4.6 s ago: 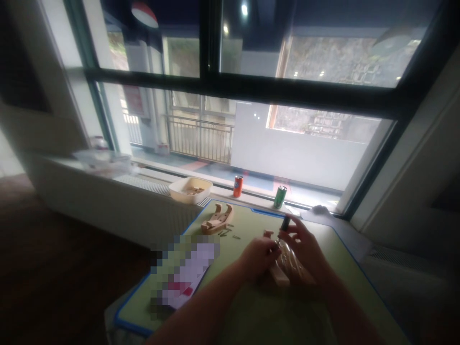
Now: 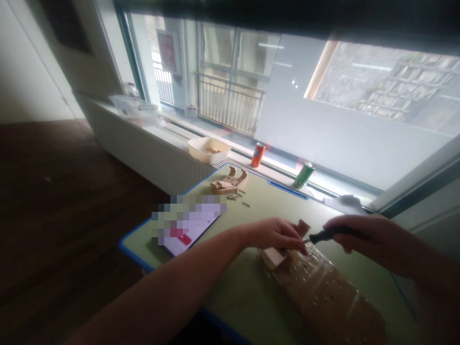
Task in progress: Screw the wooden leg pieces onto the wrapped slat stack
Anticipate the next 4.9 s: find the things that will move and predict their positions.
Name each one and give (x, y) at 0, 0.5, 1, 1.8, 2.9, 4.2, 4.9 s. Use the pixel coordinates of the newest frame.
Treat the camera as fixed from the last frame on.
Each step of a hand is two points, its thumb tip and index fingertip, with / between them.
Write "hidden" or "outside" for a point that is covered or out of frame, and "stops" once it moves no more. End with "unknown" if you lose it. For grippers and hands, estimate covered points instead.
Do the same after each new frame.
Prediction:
curved wooden leg piece: (281, 251) (283, 252) (281, 251) (282, 251) (282, 248) (294, 255) (294, 256)
left hand: (305, 248)/(311, 253) (304, 247)/(305, 253) (302, 246)/(301, 255) (302, 244)/(301, 255) (306, 231)/(297, 244) (304, 227)/(301, 242) (305, 227)/(300, 242)

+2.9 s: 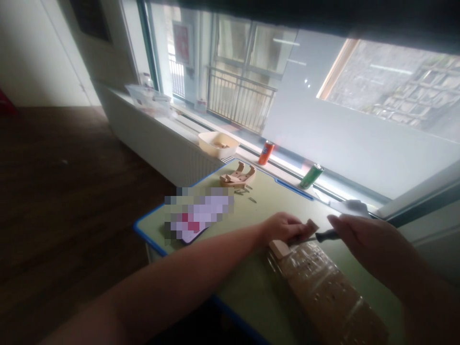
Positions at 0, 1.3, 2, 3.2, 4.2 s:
black-handled screwdriver: (326, 236) (329, 230) (333, 231) (334, 234) (332, 228)
curved wooden leg piece: (286, 243) (297, 251) (298, 251) (298, 255) (299, 256)
right hand: (330, 227)/(344, 240) (332, 218)/(345, 238) (339, 220)/(358, 247) (349, 232)/(346, 239) (338, 225)/(329, 210)

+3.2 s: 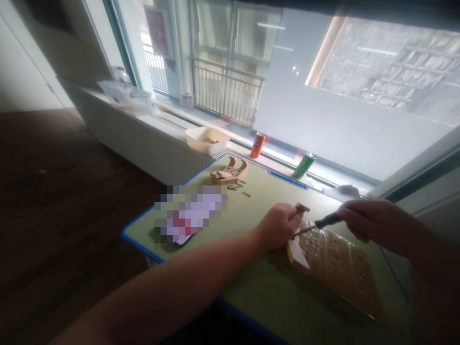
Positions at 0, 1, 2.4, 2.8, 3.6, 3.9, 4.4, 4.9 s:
black-handled screwdriver: (327, 220) (325, 215) (317, 213) (321, 219) (322, 217) (321, 213) (322, 216) (325, 217)
left hand: (306, 212)/(300, 227) (302, 213)/(299, 226) (291, 210)/(304, 222) (291, 208)/(304, 224) (290, 201)/(304, 225) (293, 203)/(305, 225) stops
right hand: (341, 217)/(339, 224) (331, 211)/(321, 198) (321, 202)/(317, 202) (330, 216)/(332, 224) (328, 208)/(341, 223) (333, 213)/(321, 195) (327, 207)/(321, 203) (330, 205)/(344, 223)

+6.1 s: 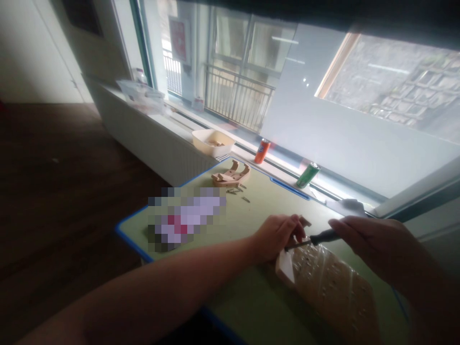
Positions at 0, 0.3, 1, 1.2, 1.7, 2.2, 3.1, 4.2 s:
black-handled screwdriver: (323, 237) (323, 232) (321, 233) (315, 234) (311, 223) (311, 226) (317, 221) (298, 238)
curved wooden leg piece: (285, 256) (286, 258) (288, 258) (286, 258) (286, 255) (297, 253) (292, 249) (285, 257)
left hand: (297, 215)/(307, 235) (298, 216)/(307, 235) (299, 216)/(310, 235) (298, 216)/(304, 238) (295, 217)/(299, 236) (337, 223)/(307, 215) (334, 223)/(313, 214) (325, 224)/(306, 222)
right hand: (334, 230)/(348, 243) (336, 239)/(323, 210) (341, 240)/(326, 216) (321, 231)/(323, 229) (323, 224)/(310, 199) (300, 222)/(299, 221) (312, 233)/(302, 228) (304, 237)/(304, 231)

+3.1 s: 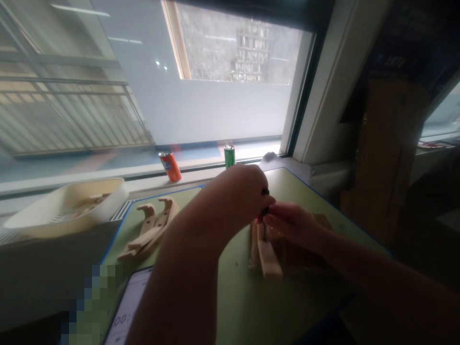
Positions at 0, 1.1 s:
black-handled screwdriver: (264, 209) (263, 237)
curved wooden leg piece: (266, 248) (266, 261)
left hand: (275, 200)/(258, 205) (271, 207)/(258, 216)

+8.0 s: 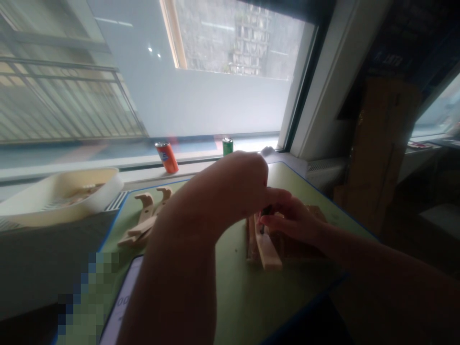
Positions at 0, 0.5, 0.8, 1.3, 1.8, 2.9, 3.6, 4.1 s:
black-handled screwdriver: (264, 213) (265, 220) (266, 209) (266, 204) (264, 224) (278, 180) (272, 183) hidden
left hand: (282, 191)/(260, 191) (276, 195)/(270, 202) (284, 195)/(259, 190) (269, 200)/(262, 202) (276, 194)/(257, 196) (287, 188)/(268, 192) (270, 184)/(264, 185) (274, 184)/(261, 182)
right hand: (265, 223)/(264, 217) (266, 217)/(260, 216) (263, 219)/(264, 219) (271, 215)/(262, 215) (262, 220)/(266, 213) (272, 205)/(274, 205) (262, 203)/(265, 207) (260, 205)/(262, 207)

